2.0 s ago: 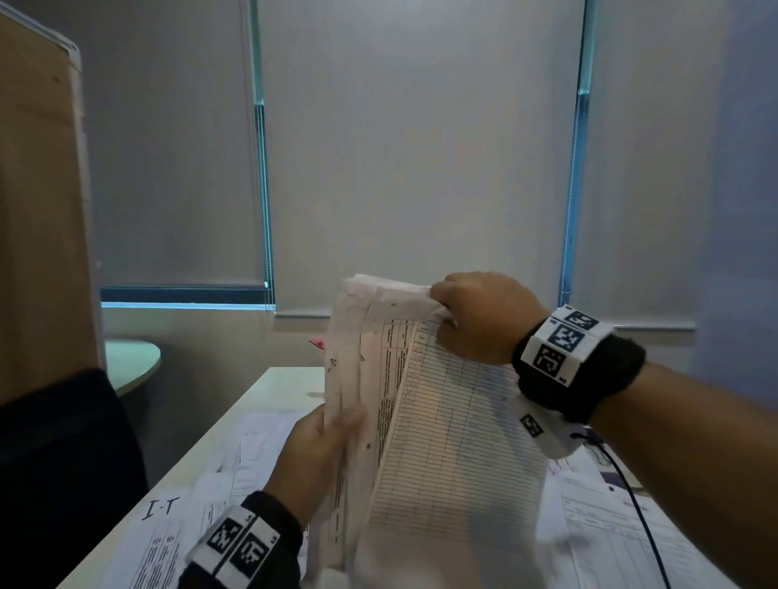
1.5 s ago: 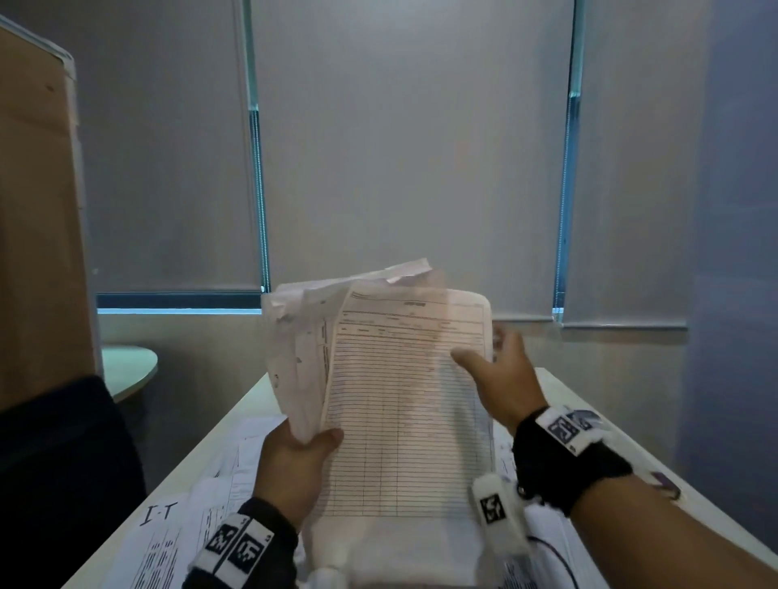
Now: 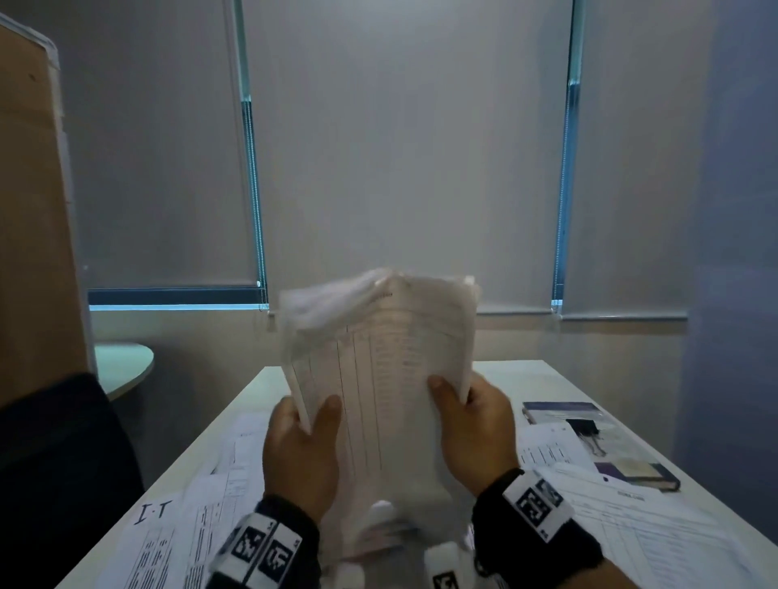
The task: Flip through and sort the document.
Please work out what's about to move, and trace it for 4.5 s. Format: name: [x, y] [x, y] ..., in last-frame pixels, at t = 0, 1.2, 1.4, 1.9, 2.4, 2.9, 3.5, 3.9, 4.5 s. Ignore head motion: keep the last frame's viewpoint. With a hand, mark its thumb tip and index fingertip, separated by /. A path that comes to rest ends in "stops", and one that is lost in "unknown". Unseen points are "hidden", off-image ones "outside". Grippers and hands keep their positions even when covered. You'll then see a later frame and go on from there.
thick stack of printed papers: [383, 401] [273, 435] [251, 455] [244, 455] [248, 461] [245, 465] [338, 426] [369, 417] [406, 400]
bunch of stock card sheets: [644, 534] [569, 569] [584, 581] outside outside outside [572, 504] [459, 414] [439, 417]
left hand: [334, 391]/[330, 394] [252, 456]/[251, 463] [236, 474]/[238, 486] [222, 492]/[219, 487] [232, 492]/[238, 490] [233, 490]/[245, 499] [295, 433]/[297, 432] [361, 397]/[370, 395] [390, 416]/[367, 385]
right hand: [435, 375]/[431, 397] [574, 466]/[562, 437] [600, 501]/[586, 463] [571, 535]/[552, 478] [532, 492]/[533, 480] [513, 477]/[507, 466] [530, 361]/[527, 358] [447, 283]/[445, 280] [428, 277]/[433, 270]

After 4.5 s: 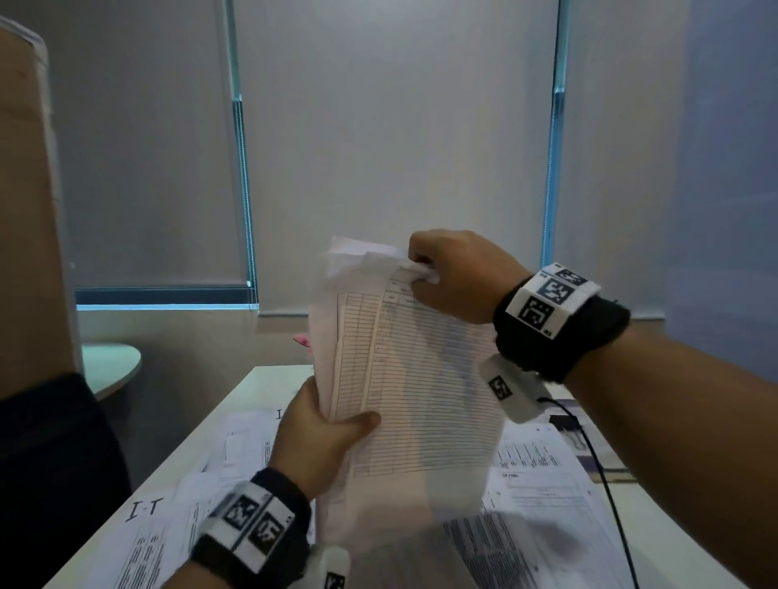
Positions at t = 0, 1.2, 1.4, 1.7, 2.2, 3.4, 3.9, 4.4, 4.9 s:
thick stack of printed papers: [395, 395] [394, 387] [395, 358] [359, 385] [364, 464] [326, 474] [333, 438] [392, 419] [508, 442]
left hand: [379, 410]/[357, 380] [328, 452]/[301, 438] [315, 438]/[309, 443] [255, 412]/[260, 412] [262, 463]/[267, 438] [293, 467]/[278, 436] [263, 420]/[264, 429] [324, 451]/[327, 442] [330, 475]/[334, 470]
right hand: [416, 277]/[421, 270] [432, 395]/[431, 388] [434, 382]/[434, 367] [474, 395]/[472, 381] [463, 421]/[472, 394] [333, 438]/[295, 361] [414, 385]/[439, 328] [434, 429]/[419, 423] [523, 451]/[524, 439]

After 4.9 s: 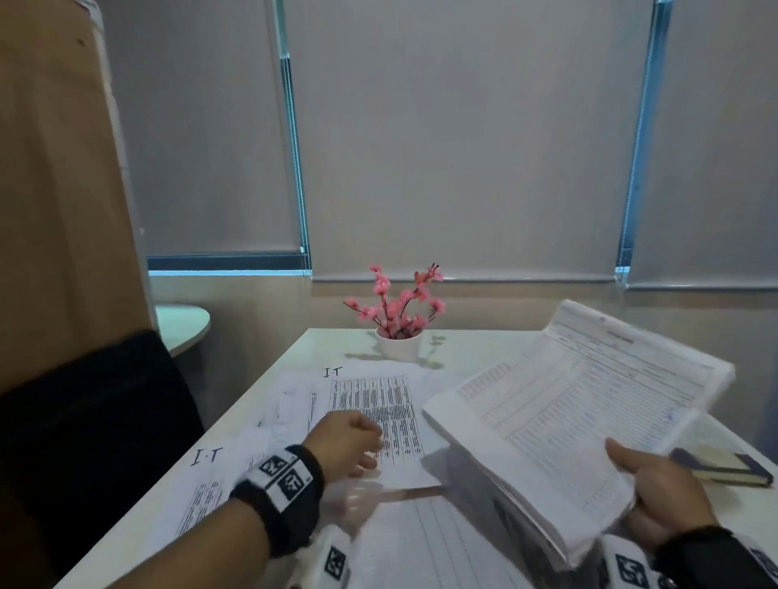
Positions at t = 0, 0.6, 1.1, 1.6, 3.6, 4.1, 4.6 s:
printed table sheet marked IT: [371, 419] [386, 442] [386, 457] [384, 500] hidden hidden hidden
left hand: [376, 443]/[380, 439] [390, 455]/[357, 422] [375, 406]/[360, 360] [342, 430]/[347, 432] unknown

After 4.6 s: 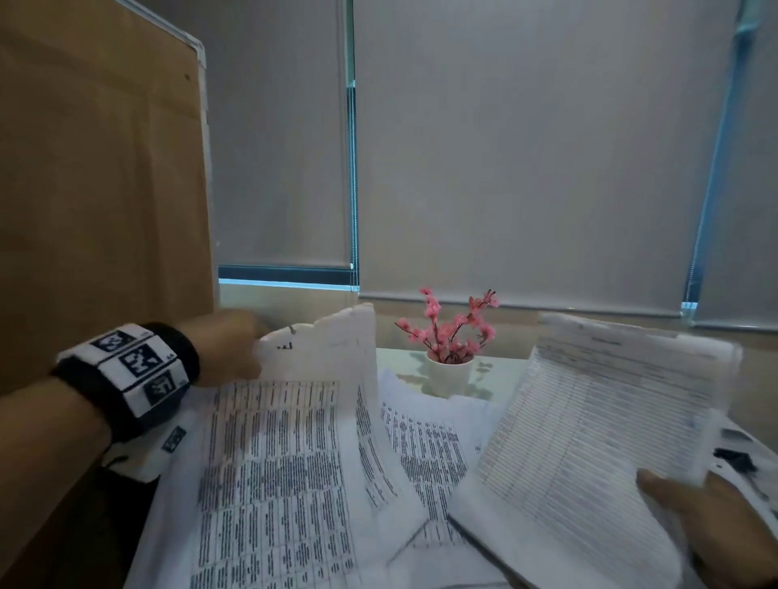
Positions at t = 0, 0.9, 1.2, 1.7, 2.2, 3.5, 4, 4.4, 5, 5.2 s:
thick stack of printed papers: hidden [607, 355] [504, 426] [502, 423] [492, 436] [510, 413] [483, 405] [484, 471] [484, 449] [478, 473]
bunch of table sheets marked I.T: hidden [458, 420] [456, 421] [492, 428] hidden hidden hidden hidden hidden hidden

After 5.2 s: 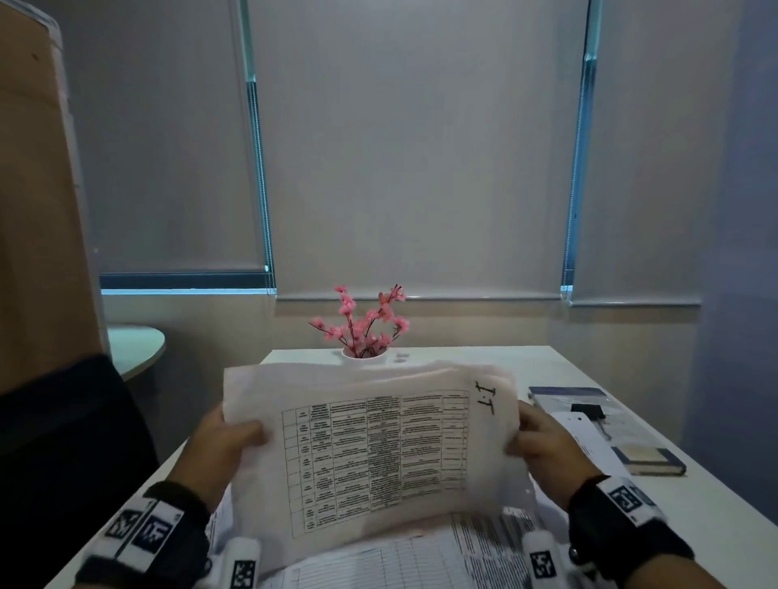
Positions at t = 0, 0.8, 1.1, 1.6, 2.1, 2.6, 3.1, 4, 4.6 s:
thick stack of printed papers: [374, 455] [381, 431] [389, 454] [382, 457] [364, 425] [368, 380] [376, 421] [371, 420] [383, 414]
left hand: [270, 436]/[277, 403] [289, 427]/[284, 409] [274, 479]/[291, 437] [302, 463]/[306, 437] [339, 367]/[343, 362] [313, 358]/[324, 356] [307, 350]/[321, 348] [303, 374]/[322, 377] [345, 422]/[350, 410]
right hand: [509, 453]/[484, 413] [472, 423]/[468, 407] [516, 439]/[500, 409] [473, 445]/[467, 428] [424, 352]/[424, 361] [417, 365]/[409, 365] [442, 393]/[429, 360] [416, 432]/[426, 410] [426, 422]/[423, 406]

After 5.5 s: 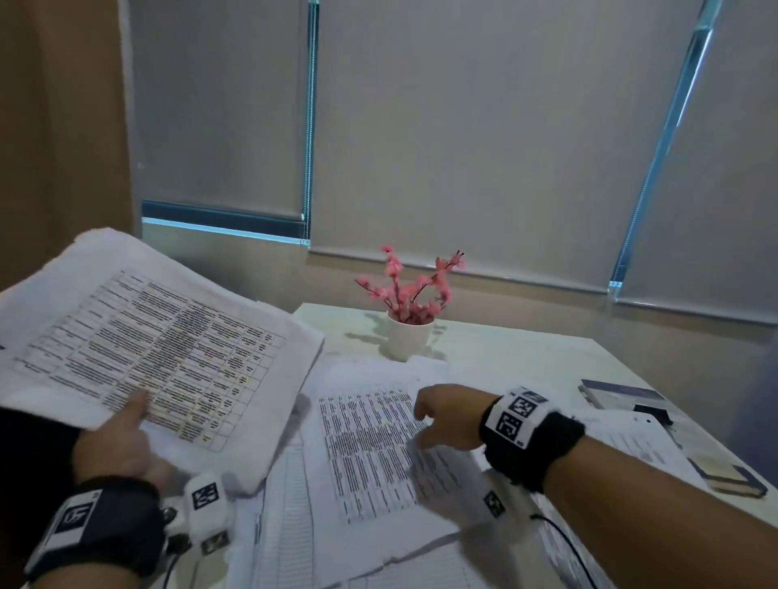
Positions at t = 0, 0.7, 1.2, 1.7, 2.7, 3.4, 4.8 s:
thick stack of printed papers: [164, 358] [132, 374] [133, 366] [137, 362] [133, 366] [354, 357] [363, 379]
printed table sheet: [383, 455] [360, 445] [473, 496] [471, 415] stops
bunch of table and form sheets: [286, 528] [286, 528] [286, 528] [400, 564] [384, 531] [452, 392] [375, 387]
left hand: [141, 390]/[152, 413] [121, 397]/[140, 419] [140, 388]/[143, 399] [139, 387]/[142, 401] [135, 390]/[140, 406] [341, 363]/[360, 380] [312, 382]/[305, 390]
right hand: [409, 442]/[417, 417] [343, 391]/[351, 367] [471, 366]/[470, 373] [401, 498]/[395, 453] [386, 441]/[377, 414] [464, 276]/[459, 264] [496, 308]/[510, 270]

